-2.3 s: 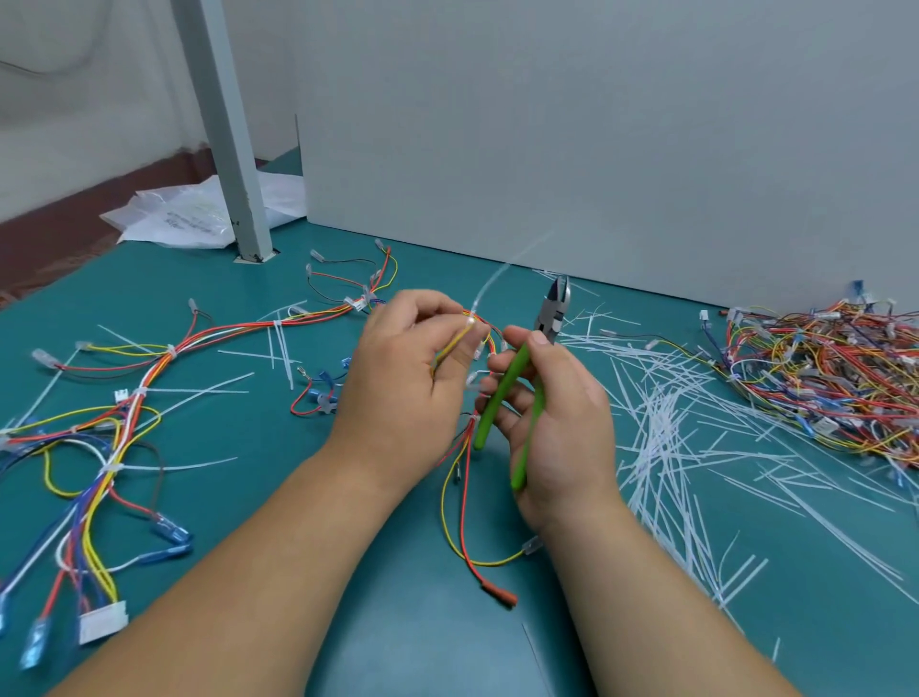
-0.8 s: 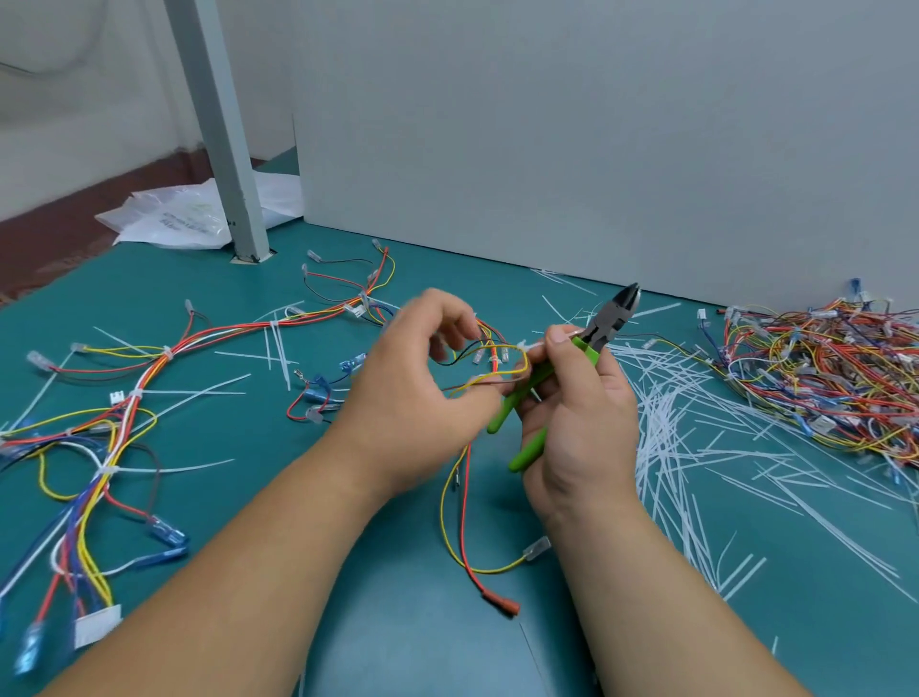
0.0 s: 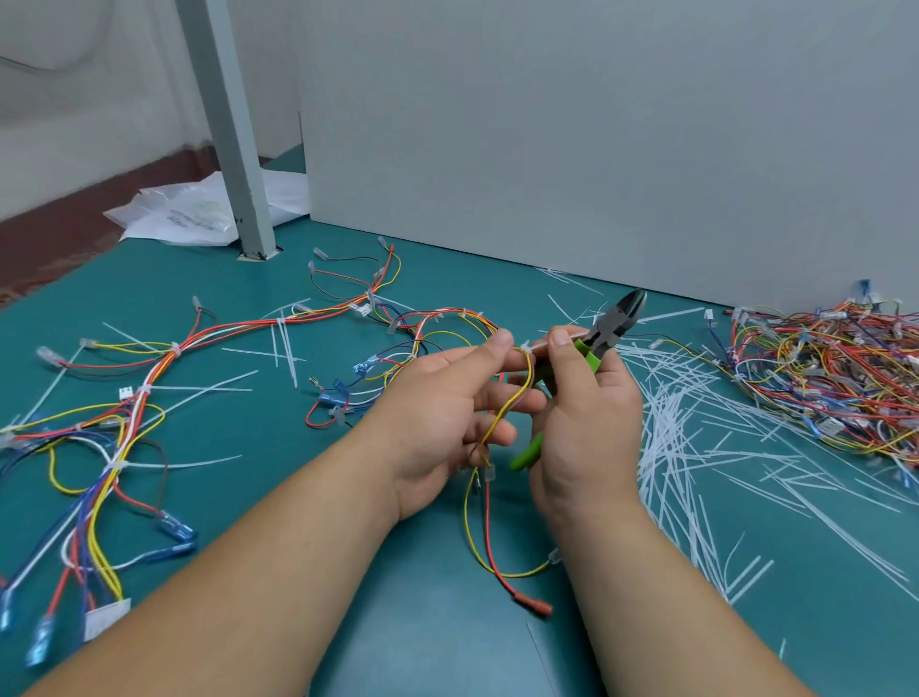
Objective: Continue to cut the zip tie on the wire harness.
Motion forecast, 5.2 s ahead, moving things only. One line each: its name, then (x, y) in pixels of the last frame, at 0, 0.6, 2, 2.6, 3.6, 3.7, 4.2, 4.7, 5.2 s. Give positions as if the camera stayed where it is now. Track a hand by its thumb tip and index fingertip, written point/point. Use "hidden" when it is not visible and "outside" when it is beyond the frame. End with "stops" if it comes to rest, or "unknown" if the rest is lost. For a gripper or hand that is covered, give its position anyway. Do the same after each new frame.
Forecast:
green-handled wire cutters: (582, 356) (575, 350) (500, 358) (494, 344) (483, 346) (484, 345) (486, 342) (529, 354) (540, 364)
multicolored wire harness: (481, 352) (481, 346) (463, 344) (460, 345) (458, 353) (459, 353) (459, 355) (478, 347) (485, 355)
left hand: (510, 334)/(530, 365) (513, 342)/(529, 367) (462, 301)/(468, 321) (462, 305)/(462, 321) (468, 312)/(469, 330) (468, 312)/(472, 326) (467, 314)/(471, 327) (477, 323)/(480, 338) (493, 346)/(500, 358)
right hand: (554, 331)/(546, 342) (543, 331)/(536, 338) (498, 347)/(466, 369) (493, 352)/(464, 364) (475, 354)/(455, 361) (478, 355)/(461, 362) (483, 354)/(469, 392) (522, 335)/(493, 349) (511, 349)/(503, 362)

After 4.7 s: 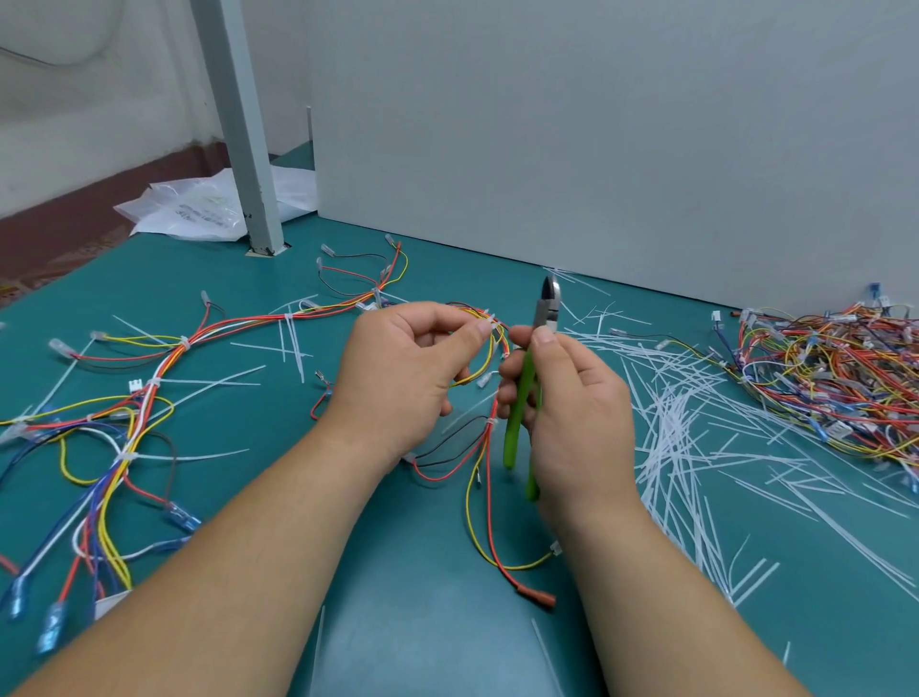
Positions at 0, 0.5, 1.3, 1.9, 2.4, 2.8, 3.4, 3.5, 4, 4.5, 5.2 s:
green-handled wire cutters: (537, 352) (547, 363) (618, 391) (579, 396) (554, 432) (582, 434) (577, 508) (570, 480) (565, 440) (524, 464) (585, 407)
multicolored wire harness: (485, 345) (493, 352) (539, 362) (496, 323) (540, 388) (584, 382) (552, 350) (544, 345) (535, 361) (532, 364) (569, 378)
left hand: (485, 321)/(488, 335) (501, 344)/(508, 356) (522, 427)/(457, 424) (387, 283)/(403, 291) (526, 410)/(545, 382) (518, 346)/(517, 340) (498, 344)/(468, 267) (479, 329)/(482, 297) (453, 306)/(465, 289) (490, 326)/(498, 302) (583, 446)/(586, 397)
right hand: (531, 333)/(501, 347) (518, 347)/(511, 360) (619, 352)/(623, 357) (564, 358)/(563, 359) (539, 323)/(497, 345) (576, 340)/(579, 309) (529, 377)/(475, 355) (540, 363)/(493, 337) (550, 336)/(547, 332) (489, 358)/(507, 339) (576, 333)/(582, 343)

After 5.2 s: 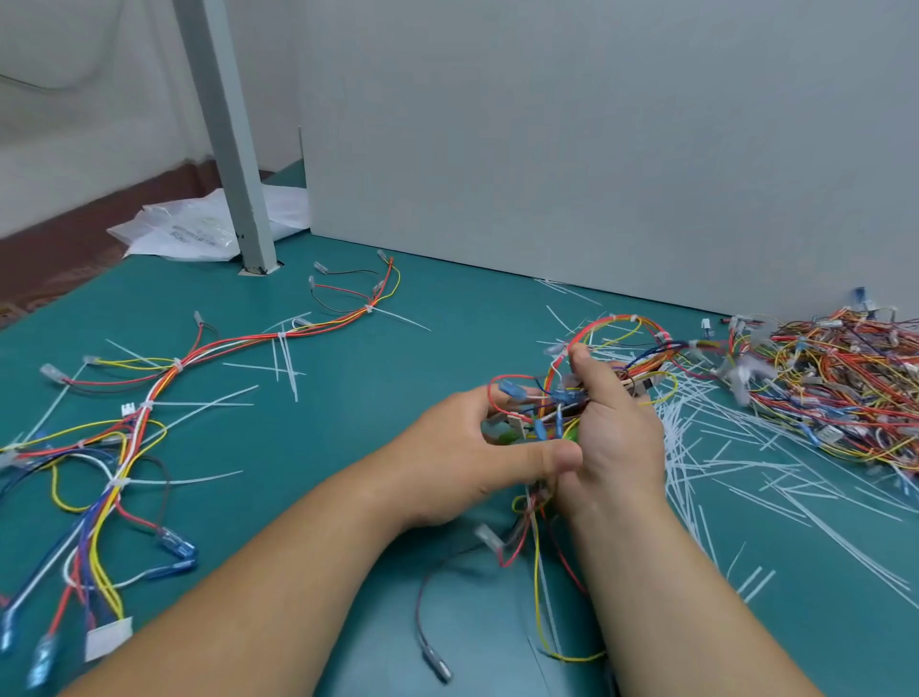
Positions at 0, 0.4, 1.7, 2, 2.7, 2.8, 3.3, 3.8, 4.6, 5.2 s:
green-handled wire cutters: (577, 420) (568, 403) (531, 411) (558, 415) (627, 410) (632, 409) (635, 399) (645, 396) (645, 394) (592, 422)
multicolored wire harness: (560, 391) (545, 386) (517, 369) (540, 373) (604, 359) (610, 358) (602, 341) (606, 350) (610, 352) (564, 350)
left hand: (574, 460)/(577, 411) (554, 441)/(542, 425) (473, 399)/(523, 363) (504, 409)/(536, 366) (533, 469)/(520, 391) (523, 474)/(521, 448) (470, 344)/(480, 311) (396, 302)/(431, 343) (475, 341)/(458, 370) (517, 410)/(527, 395)
right hand: (566, 346)/(572, 355) (571, 326)/(581, 334) (503, 352)/(516, 340) (535, 357)/(537, 345) (633, 335)/(635, 328) (642, 333)/(645, 326) (652, 346)/(639, 324) (667, 348)/(656, 326) (672, 337)/(660, 318) (585, 331)/(582, 318)

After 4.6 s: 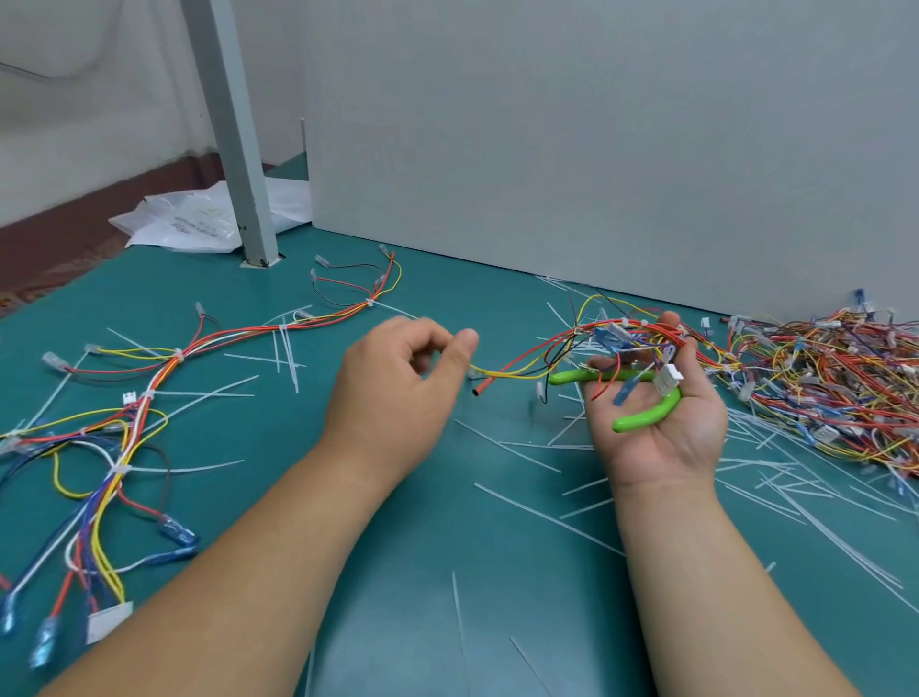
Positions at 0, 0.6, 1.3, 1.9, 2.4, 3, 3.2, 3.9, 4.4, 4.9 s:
green-handled wire cutters: (643, 391) (590, 417) (618, 396) (603, 371) (597, 342) (553, 351) (513, 375) (492, 360) (553, 351) (521, 358)
multicolored wire harness: (610, 345) (566, 342) (597, 344) (583, 323) (579, 354) (610, 332) stops
multicolored wire harness: (154, 388) (154, 388) (154, 388) (154, 388) (154, 388) (154, 388) (154, 388) (236, 380) (379, 410) (390, 294)
left hand: (476, 334)/(459, 363) (517, 404)/(526, 389) (542, 444)/(518, 361) (481, 367)/(471, 398) (531, 471)/(548, 428) (453, 429)/(464, 427) (354, 315)/(358, 293) (404, 278)/(402, 291) (430, 413)/(398, 336) (431, 251)/(412, 291)
right hand: (671, 335)/(660, 315) (585, 327)/(582, 314) (640, 328)/(627, 321) (622, 295)/(616, 300) (587, 277)/(584, 290) (570, 311)/(563, 327) (496, 345)/(493, 331) (460, 346)/(459, 309) (534, 338)/(533, 290) (499, 328)/(507, 295)

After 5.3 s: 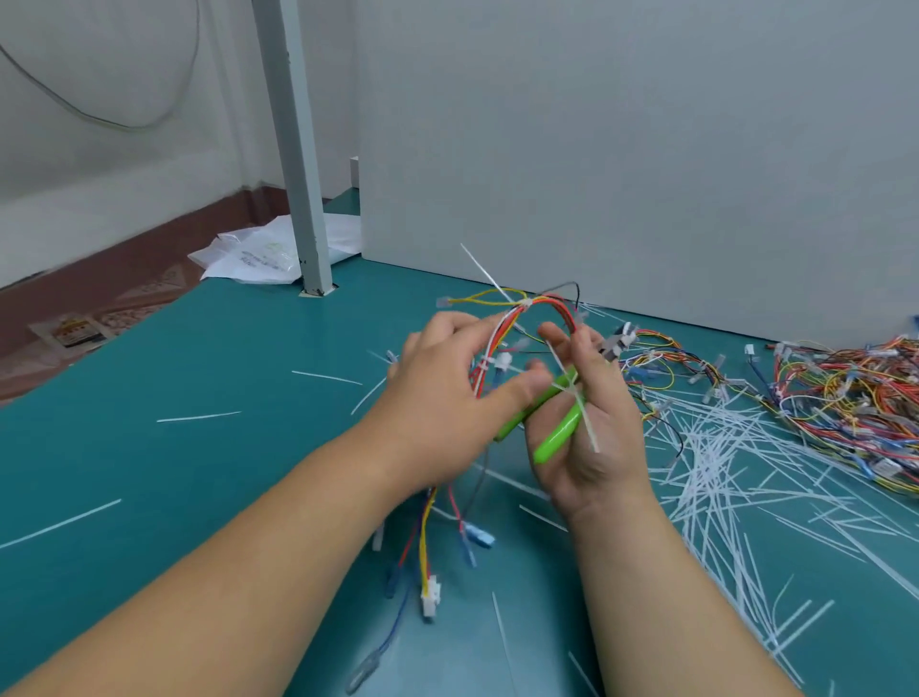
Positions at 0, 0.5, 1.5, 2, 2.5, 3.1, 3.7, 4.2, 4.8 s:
green-handled wire cutters: (577, 388) (577, 387) (562, 390) (577, 387) (554, 395) (552, 389) (565, 380) (592, 390) (581, 382)
multicolored wire harness: (481, 366) (427, 462) (443, 324) (373, 445) (361, 455) (360, 459) (356, 460) (359, 456) (358, 468)
left hand: (549, 376)/(522, 318) (368, 324)/(398, 351) (474, 303)/(483, 298) (501, 367)/(510, 343) (525, 368)/(515, 367) (489, 356)/(489, 355) (498, 353)/(495, 360) (536, 391)/(537, 391) (528, 377)/(543, 399)
right hand: (574, 333)/(559, 326) (535, 393)/(559, 354) (520, 379)/(530, 334) (536, 379)/(553, 324) (519, 407)/(514, 331) (533, 353)/(525, 334) (548, 354)/(540, 353) (558, 366)/(570, 370) (548, 358)/(554, 352)

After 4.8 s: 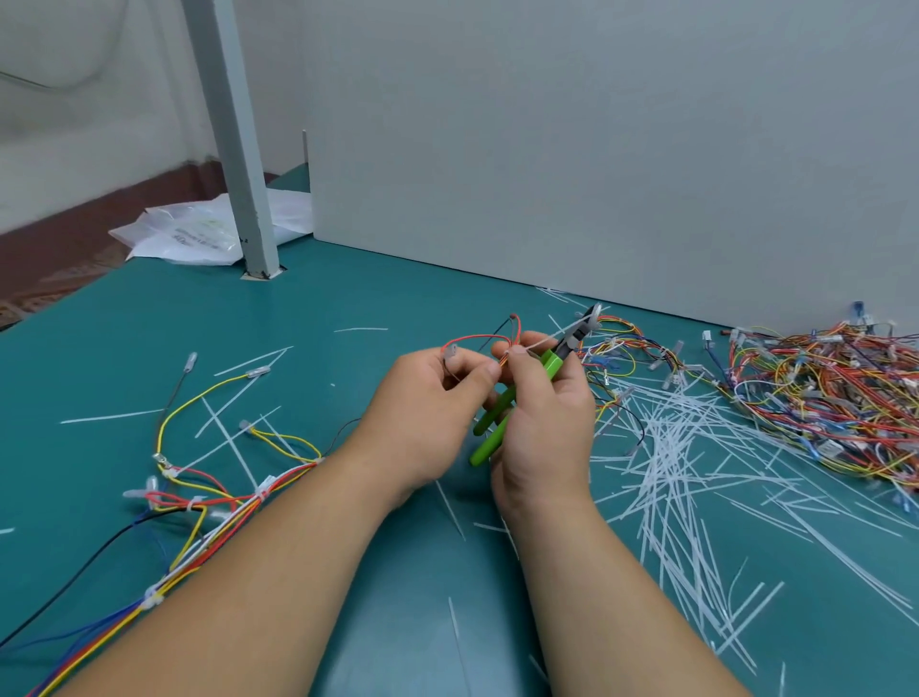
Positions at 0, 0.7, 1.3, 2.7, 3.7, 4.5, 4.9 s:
green-handled wire cutters: (543, 371) (492, 369) (467, 371) (492, 362) (477, 372) (452, 354) (453, 351)
multicolored wire harness: (287, 477) (278, 476) (264, 478) (262, 471) (262, 476) (322, 458) (304, 458)
left hand: (488, 366)/(503, 389) (435, 317)/(453, 325) (430, 317)/(441, 311) (469, 344)/(479, 319) (467, 355)/(469, 338) (439, 284)/(459, 297) (431, 292)/(438, 300)
right hand: (509, 346)/(515, 340) (450, 369)/(480, 338) (434, 393)/(435, 381) (464, 357)/(440, 336) (482, 352)/(435, 365) (444, 357)/(417, 368) (445, 360)/(413, 362)

